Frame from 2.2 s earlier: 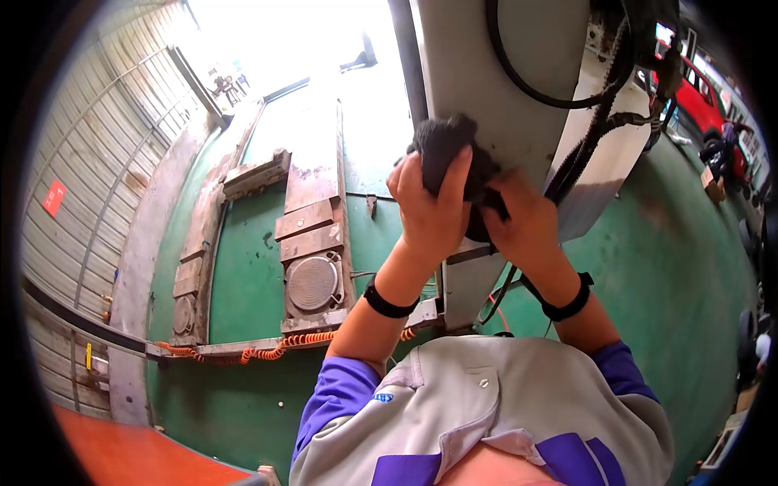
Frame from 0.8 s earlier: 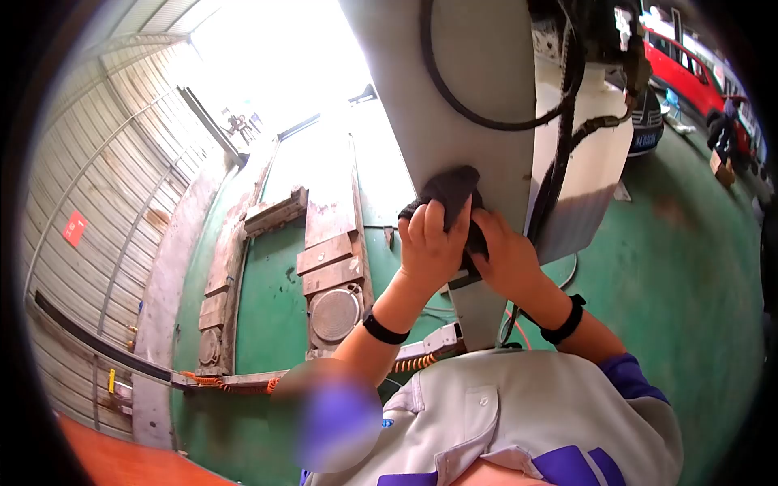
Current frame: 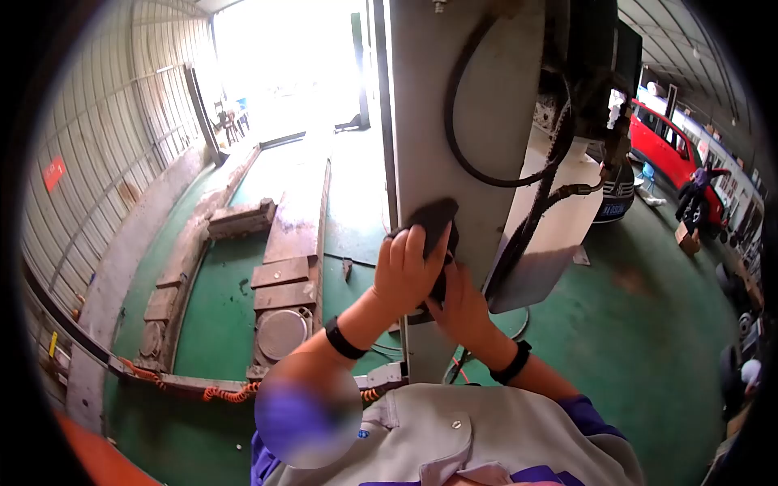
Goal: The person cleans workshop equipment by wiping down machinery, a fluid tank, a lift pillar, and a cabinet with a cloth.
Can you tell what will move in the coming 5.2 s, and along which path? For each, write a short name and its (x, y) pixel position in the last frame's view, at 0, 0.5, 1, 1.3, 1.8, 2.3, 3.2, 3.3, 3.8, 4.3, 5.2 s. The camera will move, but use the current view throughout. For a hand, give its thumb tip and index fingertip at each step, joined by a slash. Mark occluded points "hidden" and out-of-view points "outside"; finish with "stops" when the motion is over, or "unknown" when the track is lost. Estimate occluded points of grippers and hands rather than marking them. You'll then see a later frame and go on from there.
dark grey cloth: (433, 233) (422, 158) (431, 210) (436, 247) (440, 241) (441, 236) (446, 218) (442, 234) (435, 288) (451, 234) (463, 233)
left hand: (428, 244)/(443, 223) (418, 166)/(424, 129) (424, 224)/(431, 198) (429, 263)/(438, 243) (427, 269)/(441, 228) (439, 253)/(450, 235) (443, 251)/(459, 215) (438, 254)/(450, 228) (439, 296)/(448, 282) (444, 283)/(456, 242) (458, 274)/(473, 240)
right hand: (428, 298)/(448, 257) (422, 247)/(440, 199) (433, 277)/(441, 247) (439, 300)/(442, 278) (449, 284)/(451, 265) (455, 274)/(458, 259) (445, 271)/(450, 229) (445, 280)/(444, 242) (442, 318)/(444, 285) (446, 273)/(474, 226) (454, 265)/(467, 231)

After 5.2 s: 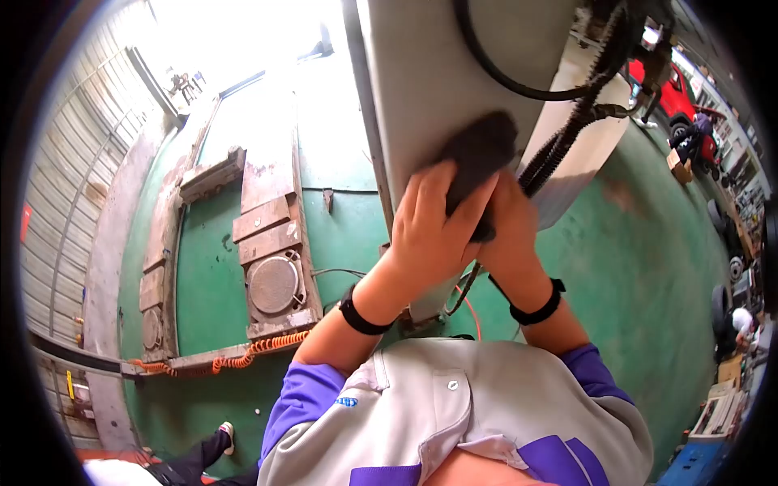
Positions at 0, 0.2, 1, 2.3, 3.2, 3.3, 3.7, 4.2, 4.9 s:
dark grey cloth: (474, 160) (480, 158) (444, 247) (418, 154) (425, 122) (418, 102) (418, 167) (430, 256) (490, 192)
left hand: (473, 217)/(495, 173) (469, 221)/(485, 177) (431, 299)/(451, 269) (440, 227)/(377, 146) (415, 141)/(307, 59) (413, 108)/(322, 37) (425, 188)/(365, 142) (437, 269)/(440, 246) (474, 212)/(496, 163)
right hand: (463, 202)/(478, 157) (448, 203)/(471, 165) (447, 268)/(446, 241) (453, 166)/(451, 118) (475, 193)/(465, 144) (463, 184)/(447, 123) (443, 221)/(438, 181) (446, 274)/(442, 258) (474, 234)/(496, 189)

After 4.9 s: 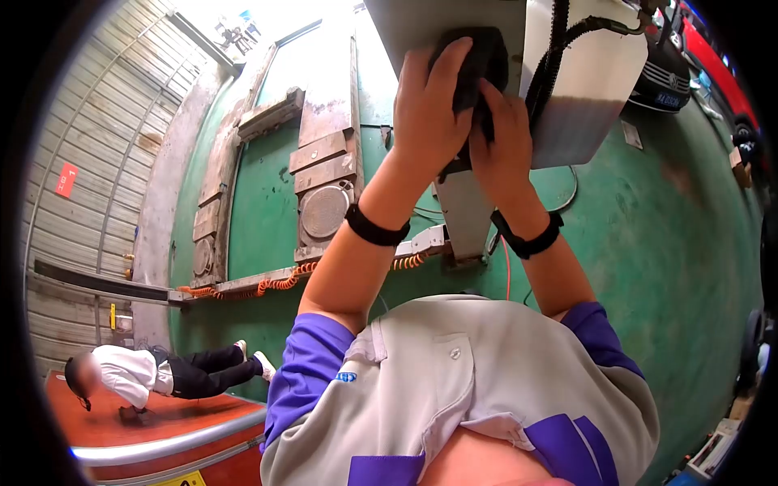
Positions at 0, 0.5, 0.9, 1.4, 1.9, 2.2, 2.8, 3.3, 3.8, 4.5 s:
dark grey cloth: (477, 79) (480, 121) (479, 190) (466, 219) (438, 155) (423, 130) (440, 168) (441, 149) (430, 152) (439, 180)
left hand: (460, 94)/(466, 47) (473, 144)/(487, 118) (467, 213)/(475, 183) (443, 203)/(445, 178) (400, 187)/(401, 155) (397, 181)/(394, 147) (421, 196)/(425, 170) (432, 175)/(419, 155) (417, 164)/(409, 155) (418, 175)/(419, 169)
right hand: (475, 126)/(487, 80) (470, 157)/(488, 131) (483, 206)/(491, 190) (491, 221)/(498, 207) (479, 158)/(489, 138) (445, 127)/(459, 90) (451, 167)/(458, 140) (439, 150)/(445, 122) (445, 140)/(454, 117) (470, 153)/(477, 135)

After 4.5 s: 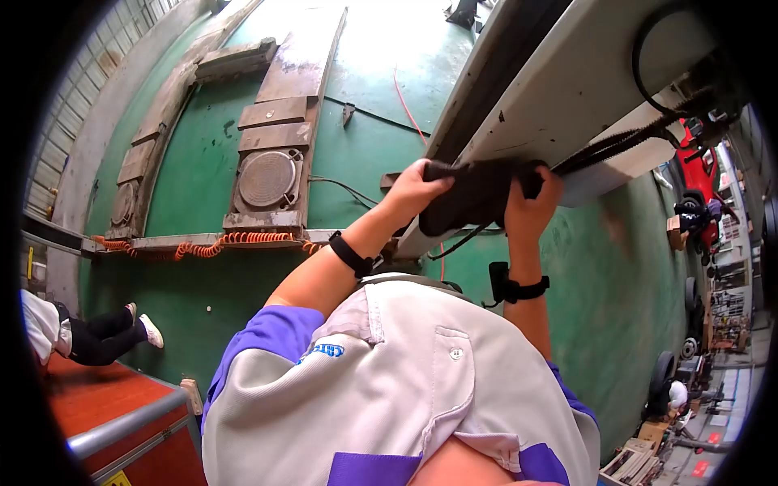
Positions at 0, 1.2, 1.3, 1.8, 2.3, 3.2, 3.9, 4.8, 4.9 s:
dark grey cloth: (474, 192) (498, 152) (492, 157) (499, 157) (480, 172) (481, 173) (535, 123) (583, 52) (609, 37)
left hand: (451, 179)/(448, 172) (485, 166)/(487, 129) (480, 171)/(482, 137) (480, 158)/(481, 127) (464, 174)/(469, 149) (457, 176)/(466, 148) (512, 134)/(514, 84) (558, 58)/(567, 0) (577, 33)/outside
right hand: (516, 179)/(533, 167) (510, 160)/(525, 139) (501, 170)/(516, 149) (517, 162)/(532, 145) (488, 182)/(499, 161) (489, 176)/(509, 157) (522, 136)/(542, 117) (568, 87)/(615, 60) (587, 70)/(635, 44)

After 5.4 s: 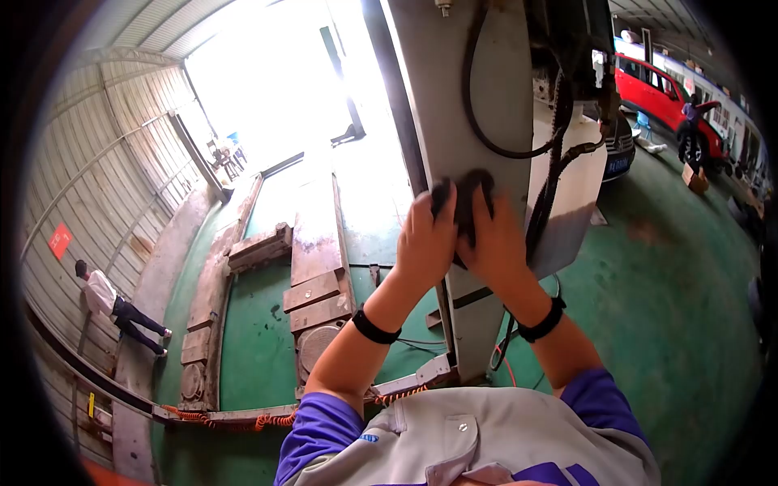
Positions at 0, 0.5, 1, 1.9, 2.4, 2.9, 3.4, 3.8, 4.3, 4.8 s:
dark grey cloth: (464, 200) (441, 148) (454, 202) (370, 399) outside outside outside outside outside hidden
left hand: (448, 228)/(449, 185) (426, 166)/(406, 118) (441, 221)/(418, 180) (347, 390)/(330, 380) outside/(269, 485) outside outside outside outside unknown
right hand: (466, 233)/(478, 184) (449, 181)/(458, 131) (459, 224)/(469, 187) (373, 394)/(362, 369) outside outside outside outside outside unknown

